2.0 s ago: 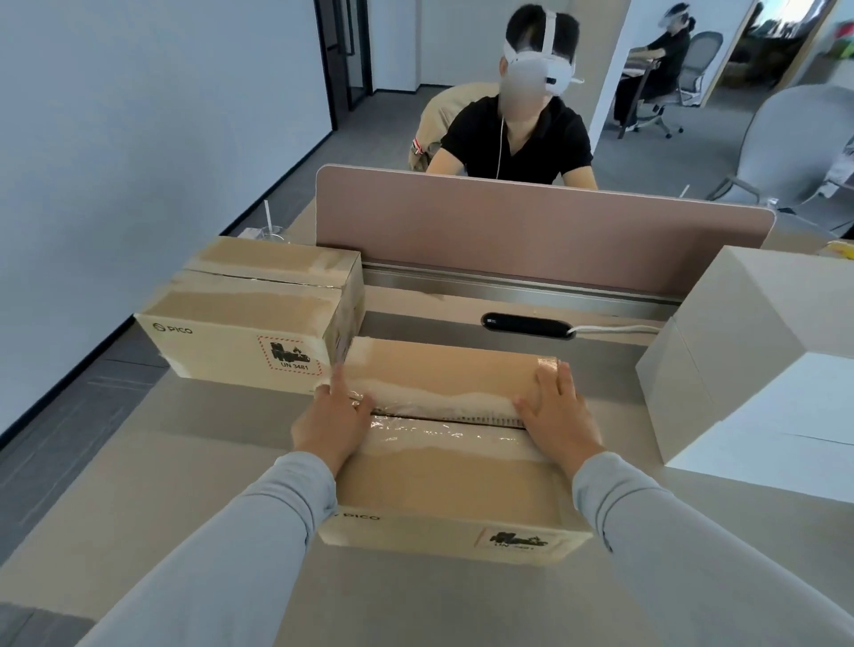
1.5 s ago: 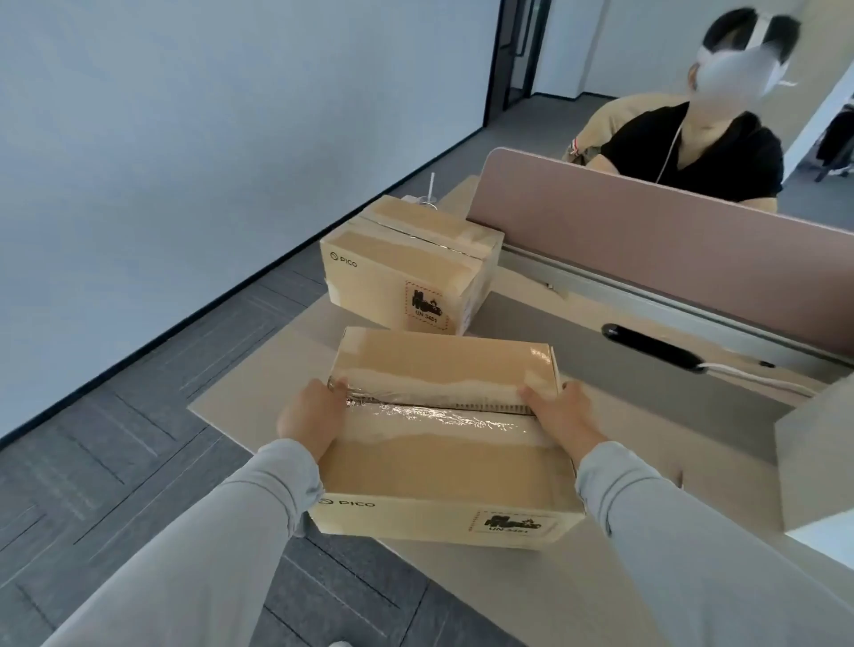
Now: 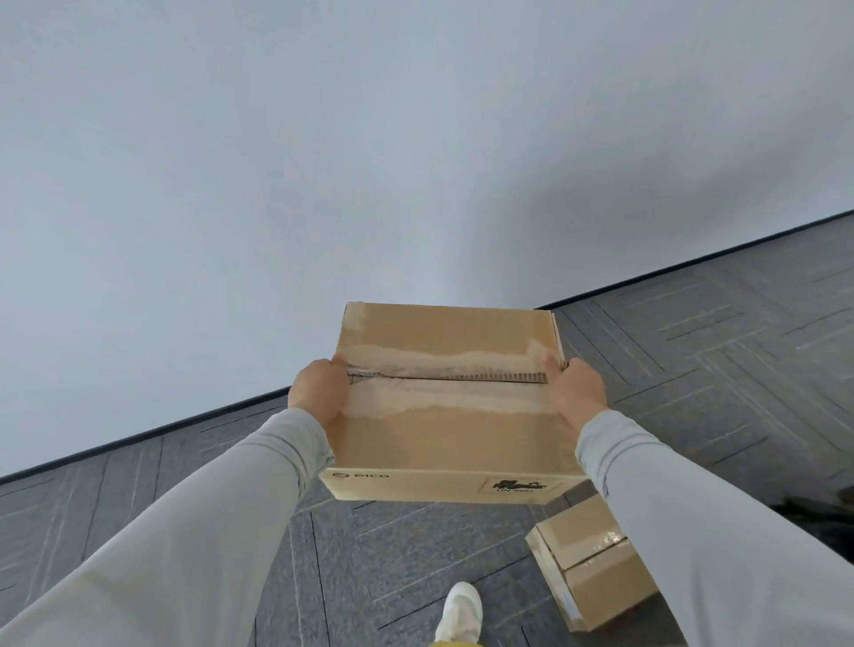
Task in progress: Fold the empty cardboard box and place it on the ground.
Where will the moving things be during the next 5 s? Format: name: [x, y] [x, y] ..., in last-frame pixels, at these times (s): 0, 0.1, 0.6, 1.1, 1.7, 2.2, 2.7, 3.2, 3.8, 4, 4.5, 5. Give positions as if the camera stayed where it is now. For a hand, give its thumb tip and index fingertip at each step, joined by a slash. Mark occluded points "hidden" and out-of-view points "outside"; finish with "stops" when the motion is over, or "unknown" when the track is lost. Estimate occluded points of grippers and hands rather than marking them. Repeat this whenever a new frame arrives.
brown PICO cardboard box with slit tape: [450, 398] [458, 366] [570, 296] [693, 331] [737, 448] [673, 509] [628, 551] [627, 558] [612, 557] [613, 550] [626, 556] [626, 556]
left hand: [333, 353]/[336, 382] [353, 315]/[353, 343] [506, 224]/[499, 248] [667, 230]/[654, 245] [799, 343]/[766, 352] [784, 452]/[753, 441] [710, 511]/[690, 491] [704, 517]/[687, 502] [692, 520]/[679, 508] [693, 517]/[690, 514] [780, 469]/[768, 476] outside
right hand: [548, 350]/[558, 375] [554, 318]/[562, 341] [669, 277]/[659, 298] [792, 349]/[768, 361] [787, 488]/[770, 491] [646, 516]/[634, 519] [600, 564]/[597, 565] [597, 572]/[595, 569] [578, 568]/[579, 566] [586, 559]/[584, 575] [650, 508]/[653, 514] [740, 501]/[746, 499]

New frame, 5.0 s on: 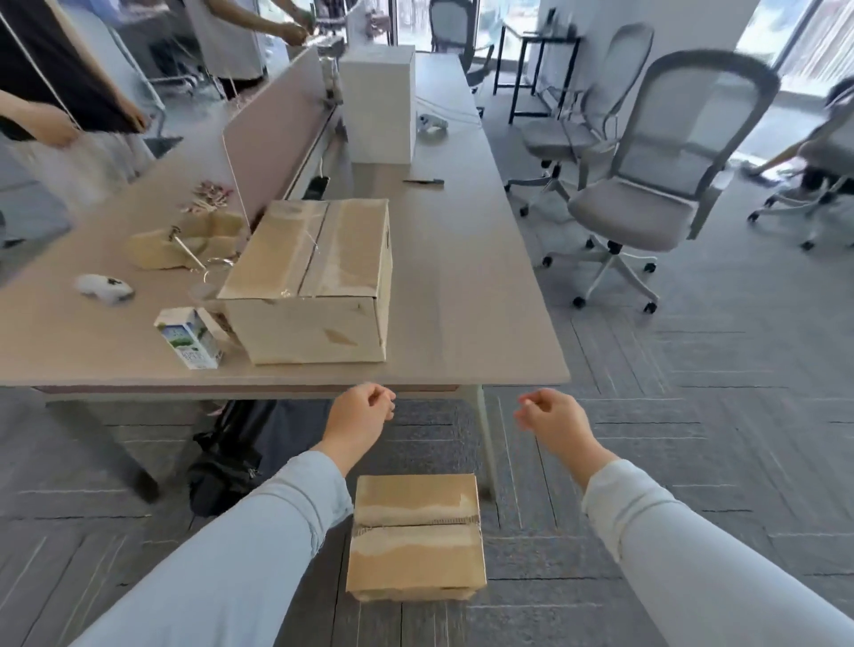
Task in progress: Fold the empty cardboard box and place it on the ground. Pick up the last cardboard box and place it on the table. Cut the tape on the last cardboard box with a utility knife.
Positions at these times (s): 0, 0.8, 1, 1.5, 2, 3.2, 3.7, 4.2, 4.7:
brown PICO cardboard box with glossy tape: [314, 277] [314, 277] [314, 277] [328, 280] [323, 287] [427, 195] [421, 212] stops
slim metal utility knife: [424, 181] [424, 181] [424, 181] [424, 181] [424, 181] [424, 181] [424, 181] [420, 181] [402, 118]
left hand: [383, 391]/[393, 401] [452, 276]/[471, 276] [417, 248]/[431, 250] [321, 273]/[294, 287] [339, 276]/[308, 293] [447, 167]/[429, 178] [408, 144]/[387, 144] [400, 149]/[383, 152] [407, 150]/[385, 154]
right hand: [529, 402]/[517, 404] [532, 256]/[524, 261] [485, 220]/[478, 225] [363, 199]/[347, 202] [339, 214]/[321, 208] [441, 138]/[433, 139] [430, 171]/[426, 174] [422, 179]/[416, 183] [407, 123]/[400, 124]

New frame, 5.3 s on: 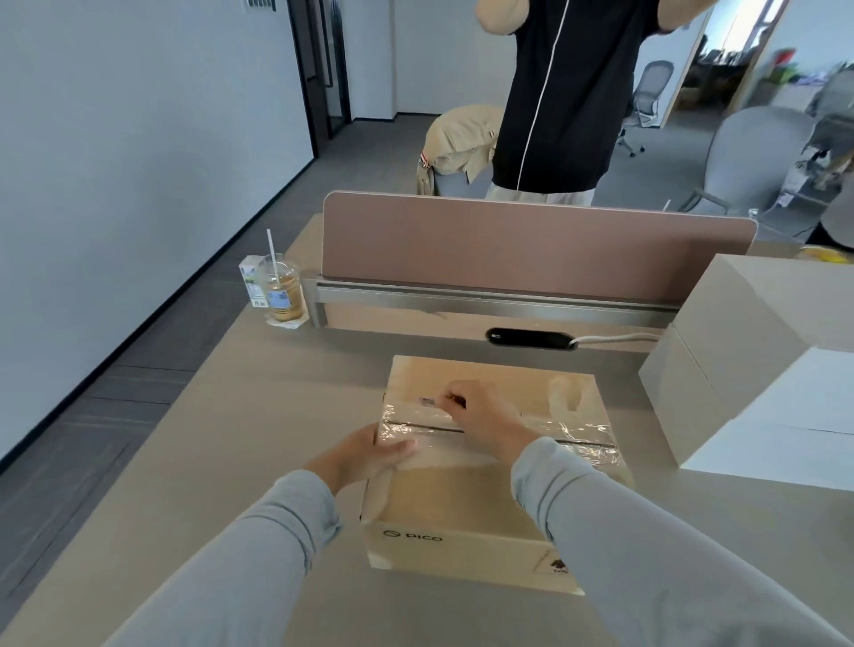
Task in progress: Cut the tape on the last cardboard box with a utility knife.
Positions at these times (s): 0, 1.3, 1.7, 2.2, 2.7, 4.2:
slim metal utility knife: [451, 402] [452, 406] [487, 407] [531, 412] [576, 418] [578, 418]
left hand: [428, 449]/[417, 447] [412, 447]/[401, 453] [416, 447]/[386, 402] [432, 436]/[434, 443] [488, 435]/[488, 438] [496, 427]/[489, 418]
right hand: [444, 398]/[442, 413] [417, 410]/[410, 410] [456, 411]/[444, 419] [506, 418]/[492, 423] [546, 415]/[536, 416] [553, 415]/[538, 417]

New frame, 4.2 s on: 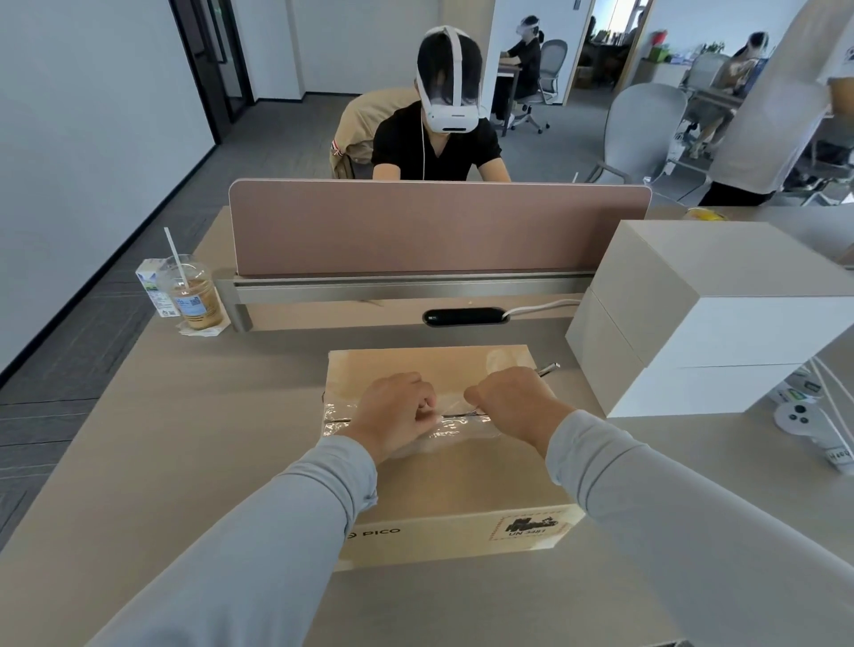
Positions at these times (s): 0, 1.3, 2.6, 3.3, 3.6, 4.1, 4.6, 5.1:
brown PICO cardboard box with glossy tape: [443, 454] [457, 442] stops
slim metal utility knife: [516, 388] [592, 383] [593, 425] [596, 432] [593, 418] [584, 392] [585, 401] [561, 370]
left hand: [441, 410]/[433, 402] [533, 411]/[522, 398] [516, 410]/[505, 386] [519, 406]/[526, 397] [521, 413]/[529, 401] [521, 413]/[529, 398] [521, 410]/[531, 396] [524, 397]/[499, 415]
right hand: [493, 390]/[480, 393] [575, 381]/[555, 385] [538, 410]/[564, 402] [541, 411]/[575, 415] [577, 393]/[577, 402] [557, 384]/[560, 393] [567, 401]/[575, 405] [536, 393]/[559, 383]

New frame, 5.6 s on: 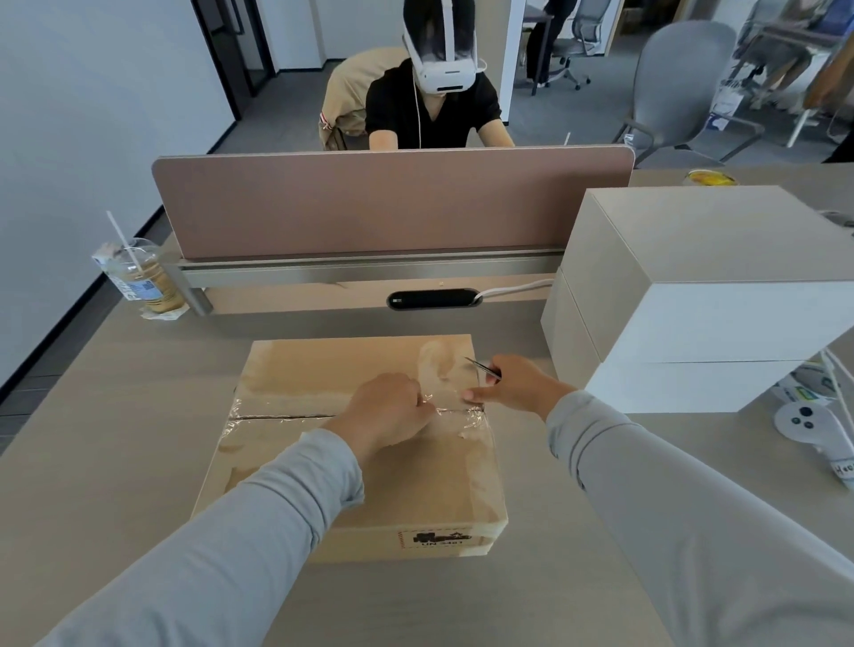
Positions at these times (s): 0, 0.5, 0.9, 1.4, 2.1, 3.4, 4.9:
brown PICO cardboard box with glossy tape: [358, 443] [358, 441] [357, 441] [355, 442] [356, 441] [347, 410] [347, 545]
slim metal utility knife: [491, 370] [496, 373] [503, 399] [501, 398] [513, 407] [468, 330] [512, 511]
left hand: [426, 397]/[412, 408] [462, 406]/[449, 410] [461, 403]/[447, 413] [458, 404]/[448, 413] [467, 404]/[454, 415] [340, 373]/[339, 321] [349, 542]/[304, 523]
right hand: [458, 394]/[491, 384] [486, 368]/[498, 389] [491, 394]/[493, 399] [489, 396]/[490, 402] [504, 402]/[510, 420] [415, 329]/[454, 312] [480, 526]/[520, 504]

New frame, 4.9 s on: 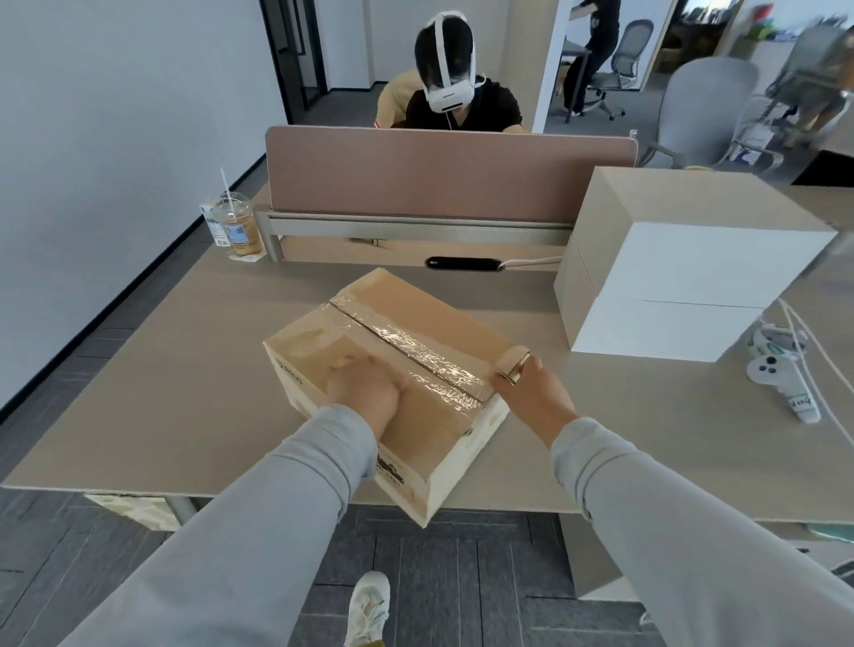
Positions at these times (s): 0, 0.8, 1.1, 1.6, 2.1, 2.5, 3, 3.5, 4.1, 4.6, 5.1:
brown PICO cardboard box with glossy tape: [398, 380] [370, 323] [370, 315] [371, 318] [366, 311] stops
slim metal utility knife: [518, 368] [458, 278] [459, 279] [474, 309] [481, 313] [481, 293] [472, 285] [473, 291] [462, 267] [464, 272] [471, 285]
left hand: [401, 373]/[367, 369] [397, 296]/[396, 289] [407, 289]/[408, 267] [419, 293]/[428, 273] [422, 293]/[432, 280] [429, 288]/[431, 264] [427, 288]/[432, 276] [426, 293]/[429, 279] [418, 280]/[412, 291] [440, 289]/[435, 300] [448, 291]/[441, 297]
right hand: [494, 372]/[524, 370] [448, 272]/[456, 282] [434, 283]/[441, 287] [433, 296]/[451, 316] [441, 299]/[454, 315] [485, 294]/[483, 295] [465, 283]/[474, 285] [470, 291]/[475, 290] [442, 284]/[461, 275] [443, 286]/[464, 283] [455, 284]/[461, 289]

